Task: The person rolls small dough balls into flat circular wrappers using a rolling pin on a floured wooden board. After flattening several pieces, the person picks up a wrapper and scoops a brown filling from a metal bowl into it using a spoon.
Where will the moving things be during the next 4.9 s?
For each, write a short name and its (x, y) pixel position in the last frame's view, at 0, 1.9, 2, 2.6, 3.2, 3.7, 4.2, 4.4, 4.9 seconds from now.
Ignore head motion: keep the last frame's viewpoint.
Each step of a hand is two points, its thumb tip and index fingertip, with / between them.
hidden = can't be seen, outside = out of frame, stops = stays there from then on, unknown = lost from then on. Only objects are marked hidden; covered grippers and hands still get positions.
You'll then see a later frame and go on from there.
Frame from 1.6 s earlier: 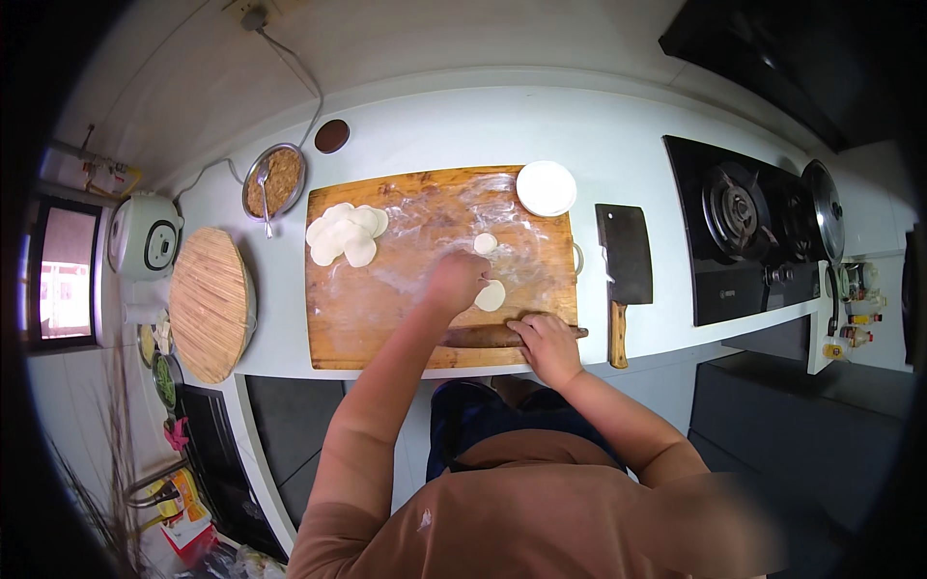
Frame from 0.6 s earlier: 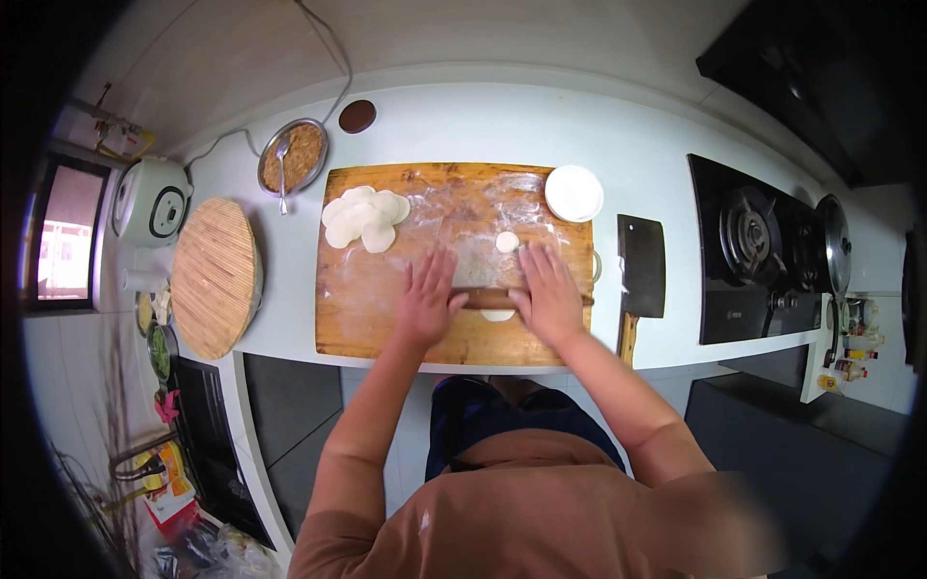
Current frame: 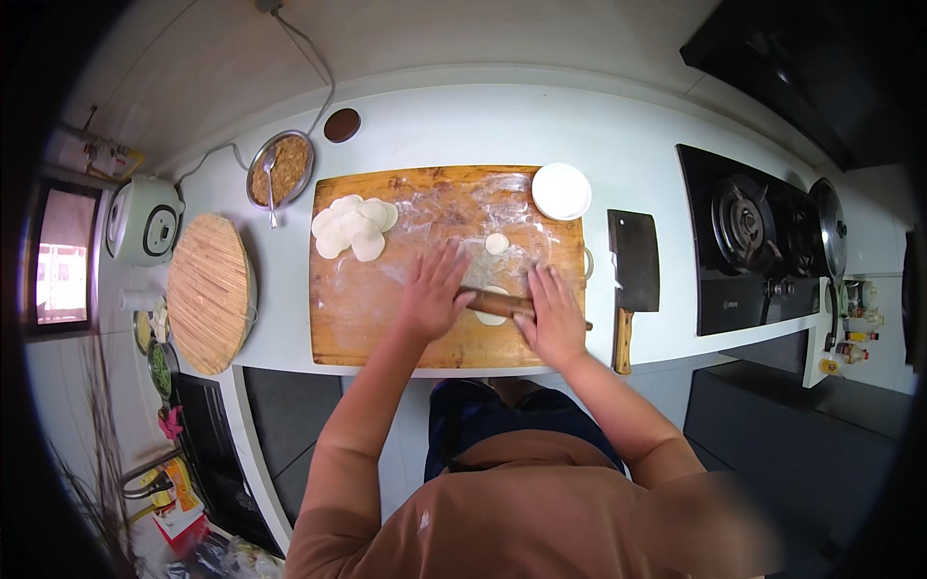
wooden rolling pin: (503, 304) (478, 292) (478, 297) (482, 329) (479, 342) (512, 333) (496, 277) stops
round dough wrapper: (492, 305) (492, 305) (492, 305) (488, 321) (379, 216) stops
round dough wrapper: (497, 245) (497, 245) (497, 245) (497, 245) (497, 245) (497, 292) stops
left hand: (466, 294)/(463, 253) (441, 265)/(430, 236) (443, 270)/(432, 241) (493, 336)/(497, 312) (420, 244)/(418, 216) (485, 315)/(493, 280) (472, 280)/(453, 239) (474, 293)/(456, 249) (466, 285)/(448, 250)
right hand: (516, 317)/(532, 272) (503, 283)/(510, 245) (504, 288)/(511, 248) (516, 341)/(508, 303) (516, 349)/(498, 321) (545, 343)/(532, 320) (516, 277)/(525, 239) (516, 292)/(526, 246) (509, 280)/(520, 236)

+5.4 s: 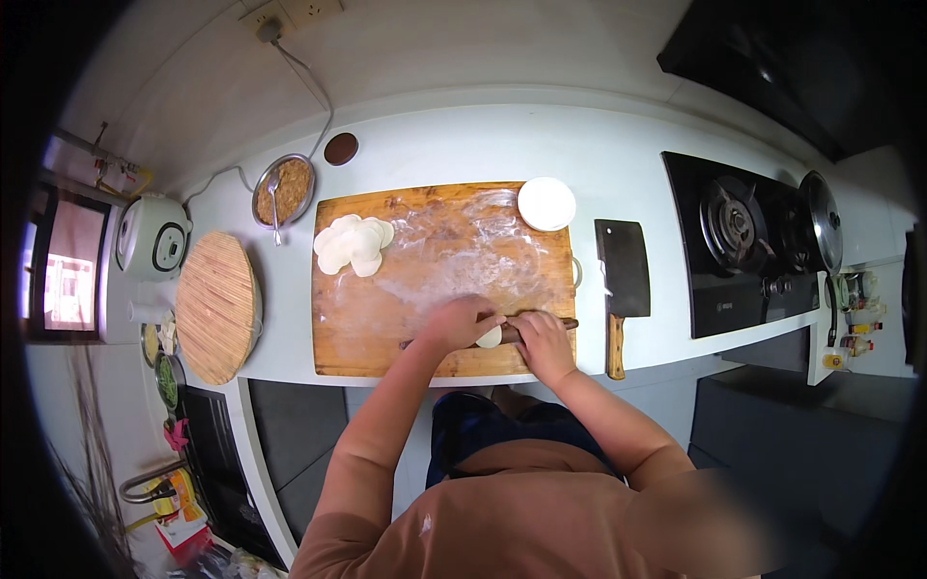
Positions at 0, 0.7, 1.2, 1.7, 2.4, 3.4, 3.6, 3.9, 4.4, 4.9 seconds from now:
wooden rolling pin: (490, 334) (511, 337) (515, 338) (503, 286) (503, 294) (503, 300) (503, 287) (497, 311) (500, 321) (504, 320)
round dough wrapper: (488, 334) (519, 262) (503, 299) stops
left hand: (497, 323)/(489, 310) (501, 292)/(507, 259) (498, 318)/(501, 280) (475, 277)/(465, 242) (478, 287)/(470, 262) (473, 298)/(464, 260) (474, 272)/(463, 235) (467, 317)/(457, 277) (471, 335)/(469, 292) (485, 305)/(489, 283)
right hand: (517, 342)/(511, 317) (537, 350)/(531, 325) (542, 350)/(533, 324) (524, 279)/(532, 246) (523, 302)/(535, 262) (523, 306)/(526, 274) (523, 282)/(534, 246) (513, 337)/(519, 292) (515, 362)/(528, 315) (523, 350)/(534, 311)

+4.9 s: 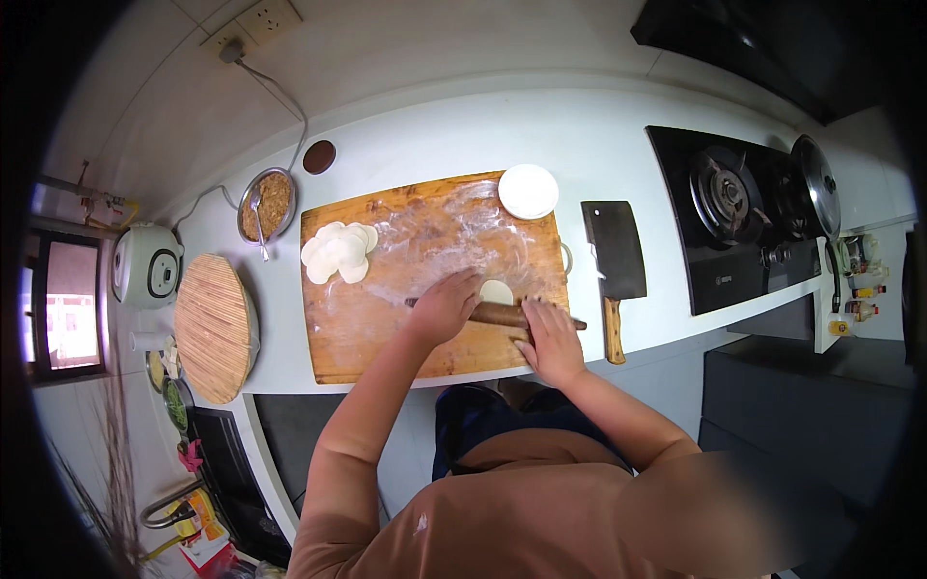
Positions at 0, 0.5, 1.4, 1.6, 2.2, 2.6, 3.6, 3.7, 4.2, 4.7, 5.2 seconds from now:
wooden rolling pin: (497, 314) (500, 346) (494, 279) (496, 310) (498, 317) (550, 261) (573, 269) stops
round dough wrapper: (495, 297) (497, 304) (495, 298) (495, 298) (495, 298) (495, 298) (446, 310) (434, 311) (317, 313) (258, 297) (243, 310)
left hand: (477, 300)/(479, 278) (493, 297)/(490, 290) (464, 277)/(441, 240) (471, 333)/(456, 289) (471, 323)/(462, 290) (460, 290)/(446, 263) (440, 307)/(435, 295) (427, 310)/(422, 298) (331, 316)/(332, 302) (253, 295)/(259, 286) (237, 309)/(240, 301)
right hand: (519, 342)/(527, 303) (528, 350)/(517, 333) (508, 274)/(514, 235) (518, 335)/(520, 289) (525, 339)/(524, 302) (566, 306)/(579, 279) (488, 297)/(493, 266) (443, 314)/(442, 291) (312, 309)/(303, 296) (315, 232)/(319, 228) (322, 218)/(323, 215)

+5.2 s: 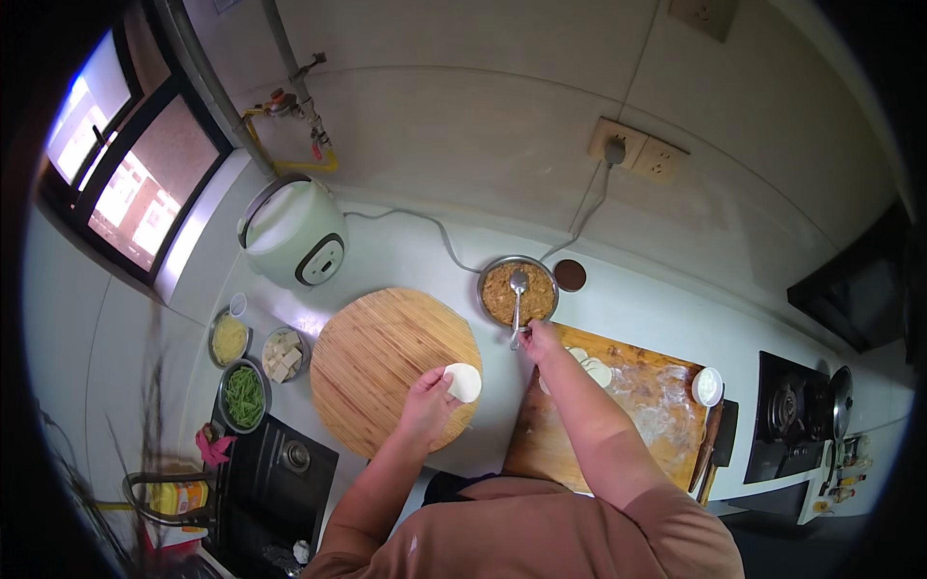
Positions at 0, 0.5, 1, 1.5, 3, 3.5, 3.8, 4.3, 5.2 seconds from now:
round dough wrapper: (462, 382) (460, 388) (482, 403) (495, 413) (510, 410) (511, 411) (506, 414) (513, 435) (530, 441)
metal bowl of brown filling: (517, 292) (537, 354) (555, 434) stops
metal spoon: (517, 307) (547, 375) (562, 451) (562, 457) (610, 469) (613, 462) (611, 457) (615, 458) (620, 454)
left hand: (445, 374)/(451, 368) (444, 381)/(450, 373) (466, 392)/(471, 384) (483, 402)/(490, 396) (502, 397)/(513, 395) (503, 399)/(514, 397) (499, 403)/(510, 400) (505, 424)/(516, 420) (517, 433)/(524, 424)
right hand: (528, 321)/(528, 318) (561, 387)/(559, 370) (578, 464)/(577, 447) (583, 470)/(585, 455) (587, 480)/(585, 470) (601, 472)/(595, 464) (593, 465)/(591, 455) (612, 462)/(601, 458) (601, 445)/(589, 440)

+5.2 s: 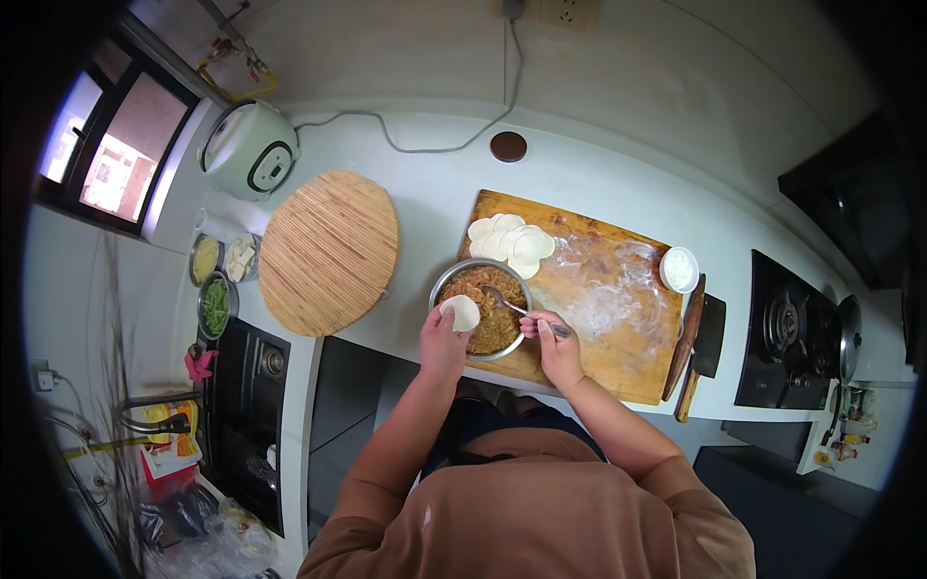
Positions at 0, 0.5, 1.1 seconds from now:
round dough wrapper: (459, 314) (462, 302) (469, 292)
left hand: (446, 306)/(455, 297) (448, 291)/(457, 284) (448, 278)/(469, 272)

